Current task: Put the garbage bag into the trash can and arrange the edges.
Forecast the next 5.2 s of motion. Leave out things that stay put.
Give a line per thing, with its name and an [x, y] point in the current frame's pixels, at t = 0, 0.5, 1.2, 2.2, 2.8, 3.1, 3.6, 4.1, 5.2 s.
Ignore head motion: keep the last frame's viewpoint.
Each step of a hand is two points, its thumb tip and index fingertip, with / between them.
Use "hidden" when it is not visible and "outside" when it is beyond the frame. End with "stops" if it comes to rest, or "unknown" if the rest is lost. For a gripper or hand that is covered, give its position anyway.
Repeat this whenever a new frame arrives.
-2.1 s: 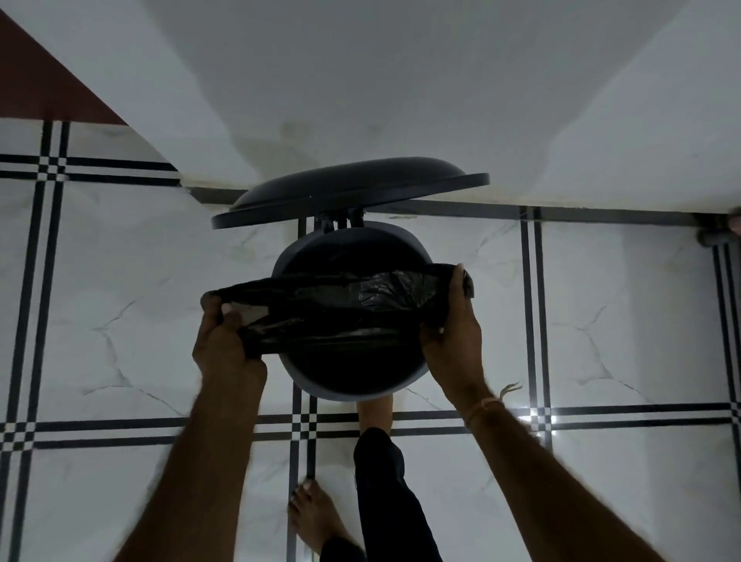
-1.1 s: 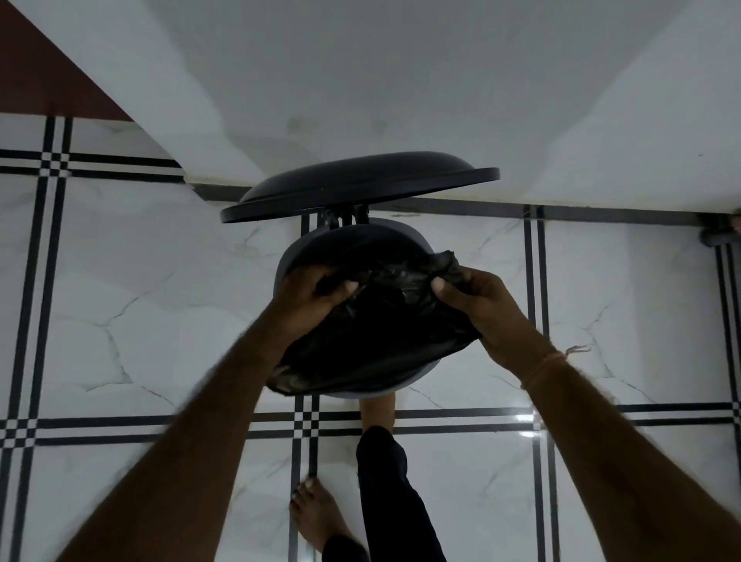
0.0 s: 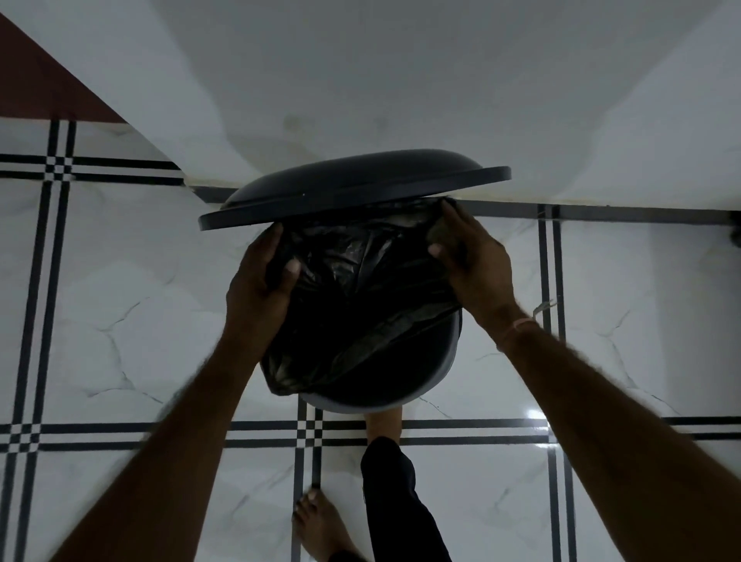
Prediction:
black garbage bag: [357, 290] [357, 295] [363, 316] [367, 311] [365, 310] [364, 311] [361, 310] [360, 309] [379, 304]
left hand: [297, 262]/[279, 227] [271, 262]/[282, 302] [274, 376]/[299, 369] [281, 351]/[288, 353] [269, 294]/[278, 302] [277, 302]/[284, 305] [271, 264]/[285, 276] [268, 271]/[290, 281] [263, 269]/[270, 307]
right hand: [432, 243]/[447, 203] [437, 242]/[436, 285] [465, 346]/[458, 362] [460, 318]/[444, 326] [469, 286]/[456, 307] [458, 295]/[465, 307] [447, 254]/[437, 275] [453, 238]/[463, 235] [375, 302]/[376, 288]

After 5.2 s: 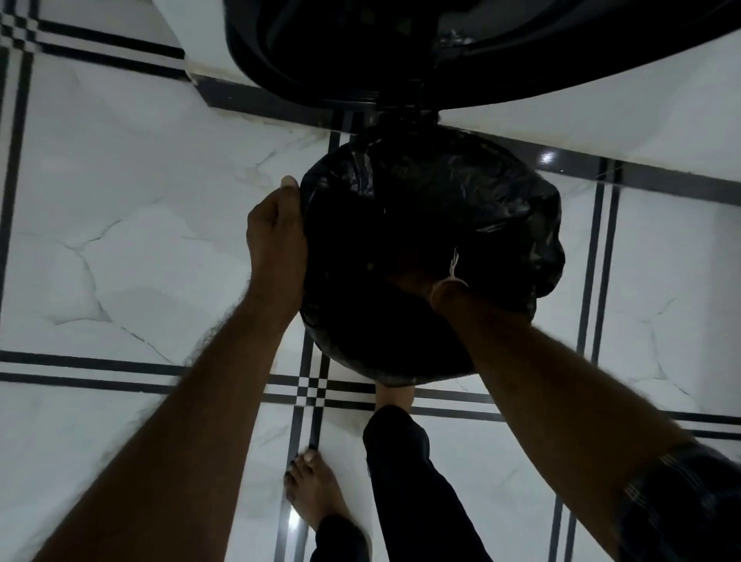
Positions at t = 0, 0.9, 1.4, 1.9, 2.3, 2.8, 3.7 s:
black garbage bag: [423, 249] [410, 255] [415, 256] [412, 257] [413, 255] [407, 260] [405, 252]
left hand: [291, 177]/[294, 231] [314, 165]/[326, 173] [294, 203]/[318, 211] [294, 219]/[318, 236] [300, 238]/[323, 243] [290, 263]/[290, 261] [292, 293]/[308, 299]
right hand: [408, 251]/[410, 235] [508, 126]/[501, 162] [548, 176]/[501, 208] [530, 202]/[498, 227] [530, 212]/[499, 237] [532, 251]/[531, 255] [505, 307]/[507, 313]

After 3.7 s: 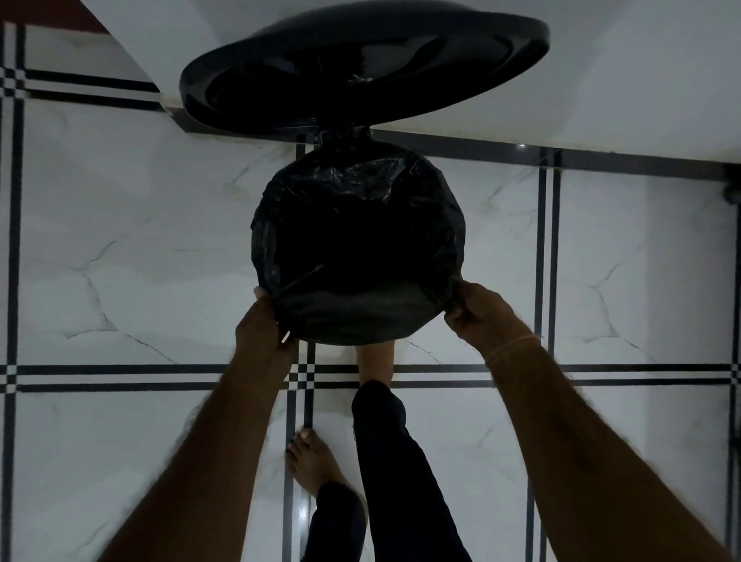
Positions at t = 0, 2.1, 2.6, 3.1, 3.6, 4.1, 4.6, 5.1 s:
left hand: [268, 285]/[283, 290] [272, 289]/[288, 276] [268, 282]/[284, 272] [265, 284]/[287, 280] [278, 303]/[302, 298] [255, 295]/[286, 289] [296, 323]/[293, 310] [272, 294]/[278, 286]

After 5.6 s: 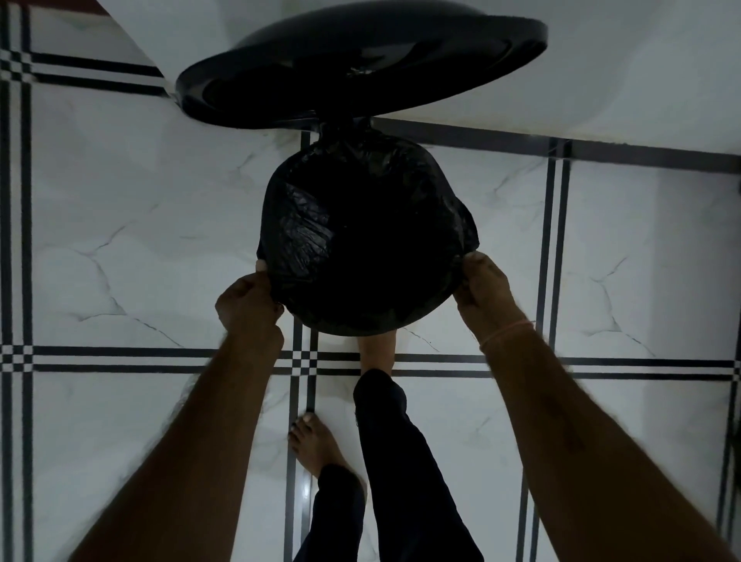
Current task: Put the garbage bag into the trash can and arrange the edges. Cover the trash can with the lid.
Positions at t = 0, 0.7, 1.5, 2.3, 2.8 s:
black garbage bag: [365, 232] [362, 233] [362, 234] [365, 247] hidden
round black trash can lid: [360, 63] [360, 63] [360, 63] [358, 65] [365, 231]
left hand: [272, 270]/[273, 278] [270, 261]/[277, 270] [275, 269]/[277, 263] [130, 101]/[158, 103] [328, 282]/[259, 241]
right hand: [454, 266]/[455, 257] [463, 237]/[447, 244] [446, 225]/[441, 245] [566, 28]/[544, 18] [431, 258]/[457, 212]

